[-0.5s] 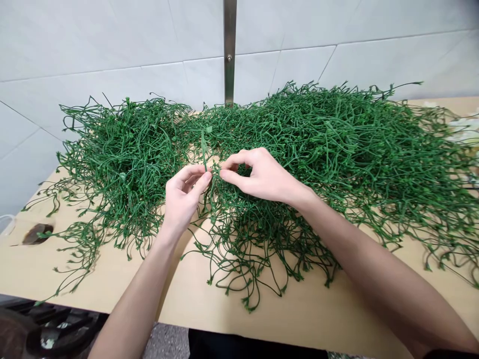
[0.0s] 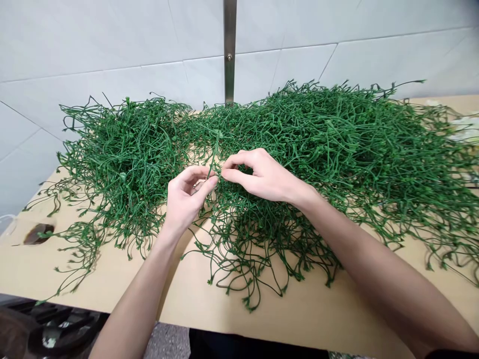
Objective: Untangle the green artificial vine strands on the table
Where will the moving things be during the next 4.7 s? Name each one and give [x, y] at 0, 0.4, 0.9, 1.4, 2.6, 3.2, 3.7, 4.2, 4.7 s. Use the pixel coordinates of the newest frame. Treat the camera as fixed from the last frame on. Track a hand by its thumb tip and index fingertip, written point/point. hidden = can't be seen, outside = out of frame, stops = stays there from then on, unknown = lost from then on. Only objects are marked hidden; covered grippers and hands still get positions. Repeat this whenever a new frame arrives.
left hand: [222, 181]/[213, 175] [223, 182]/[217, 176] [230, 186]/[221, 188] [214, 172]/[206, 177] [223, 181]/[213, 182] [225, 183]/[216, 183] [230, 185]/[219, 187] [214, 171]/[208, 176] [219, 176]/[214, 175]
right hand: [224, 174]/[223, 183] [225, 179]/[230, 187] [226, 182]/[230, 191] [212, 182]/[214, 177] [216, 187]/[222, 186] [224, 189]/[223, 195] [226, 181]/[232, 193] [231, 175]/[223, 182] [219, 177]/[221, 187]

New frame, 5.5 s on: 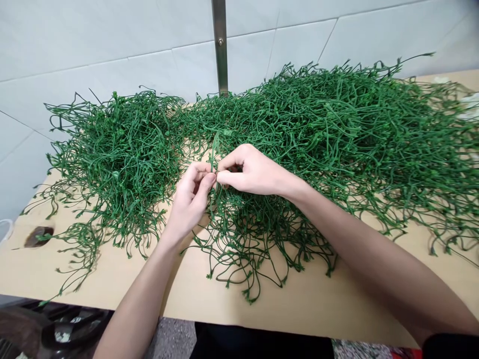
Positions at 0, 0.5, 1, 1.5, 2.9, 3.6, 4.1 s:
left hand: [219, 174]/[217, 180] [213, 169]/[209, 175] [209, 168]/[207, 171] [214, 171]/[210, 175] [214, 171]/[206, 172] [218, 179]/[214, 169] [218, 177]/[211, 169]
right hand: [220, 177]/[238, 187] [224, 170]/[215, 178] [208, 182]/[214, 184] [215, 176]/[223, 185] [213, 175]/[210, 182] [216, 169]/[219, 179] [216, 170]/[217, 180]

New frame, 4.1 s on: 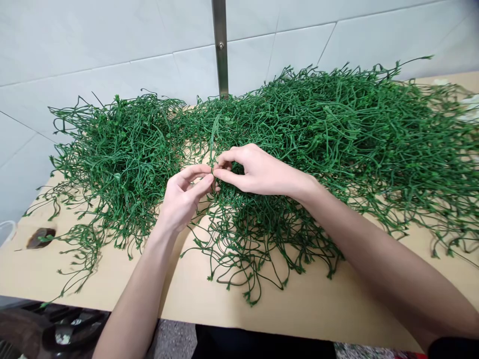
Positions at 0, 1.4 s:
left hand: [218, 179]/[212, 171] [208, 173]/[203, 162]
right hand: [217, 172]/[218, 182] [201, 185]/[217, 180]

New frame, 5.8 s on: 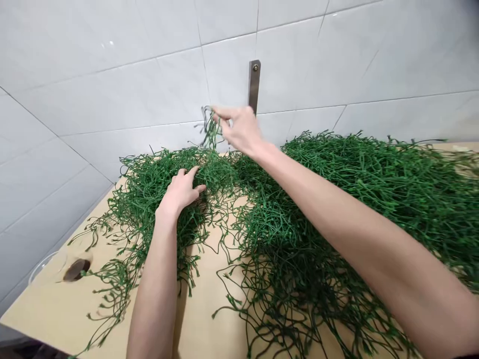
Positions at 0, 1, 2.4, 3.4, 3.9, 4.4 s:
tangled green artificial vine sprig: hidden [328, 177] [270, 236] [275, 252] [278, 257] [275, 264]
left hand: [204, 184]/[198, 168] [235, 176]/[233, 165] [267, 220]/[252, 206] [272, 232]/[265, 230] [282, 243]/[267, 238] [284, 245]/[265, 248]

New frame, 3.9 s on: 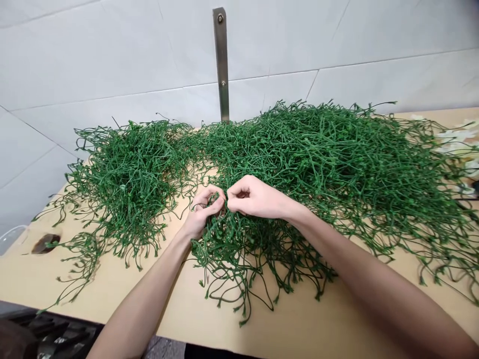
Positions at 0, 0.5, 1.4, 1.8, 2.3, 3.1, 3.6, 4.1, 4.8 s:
tangled green artificial vine sprig: [225, 213] [222, 220] [217, 213] [214, 212] [212, 209] [212, 207] [215, 211] [220, 212] [220, 213]
left hand: [228, 201]/[221, 200] [228, 202]/[217, 209] [219, 188]/[216, 196] [214, 184]/[213, 194] [213, 181]/[209, 184] [208, 184]/[209, 189] [217, 188]/[214, 194] [224, 190]/[221, 197] [224, 193]/[221, 212]
right hand: [228, 204]/[243, 214] [226, 207]/[232, 219] [224, 198]/[226, 208] [232, 190]/[222, 201] [222, 197]/[220, 195] [249, 155]/[244, 159] [220, 195]/[221, 200] [228, 192]/[238, 196] [227, 194]/[227, 208]

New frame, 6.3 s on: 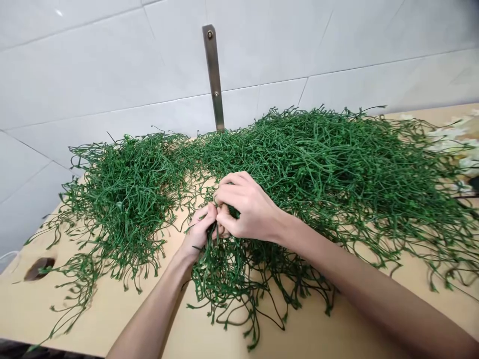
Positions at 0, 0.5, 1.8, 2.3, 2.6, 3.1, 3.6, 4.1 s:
tangled green artificial vine sprig: [216, 229] [210, 221] [212, 226] [214, 226] [217, 228] [207, 226] [210, 226] [214, 227]
left hand: [218, 202]/[216, 226] [204, 198]/[221, 215] [210, 199]/[213, 213] [215, 202]/[215, 226] [223, 206]/[216, 231] [204, 193]/[206, 216] [209, 197]/[213, 225] [218, 202]/[214, 224]
right hand: [221, 204]/[220, 211] [219, 198]/[221, 201] [226, 211]/[228, 222] [220, 218]/[221, 230] [222, 215]/[227, 229] [227, 195]/[219, 201] [219, 205]/[221, 212] [217, 213]/[223, 230]

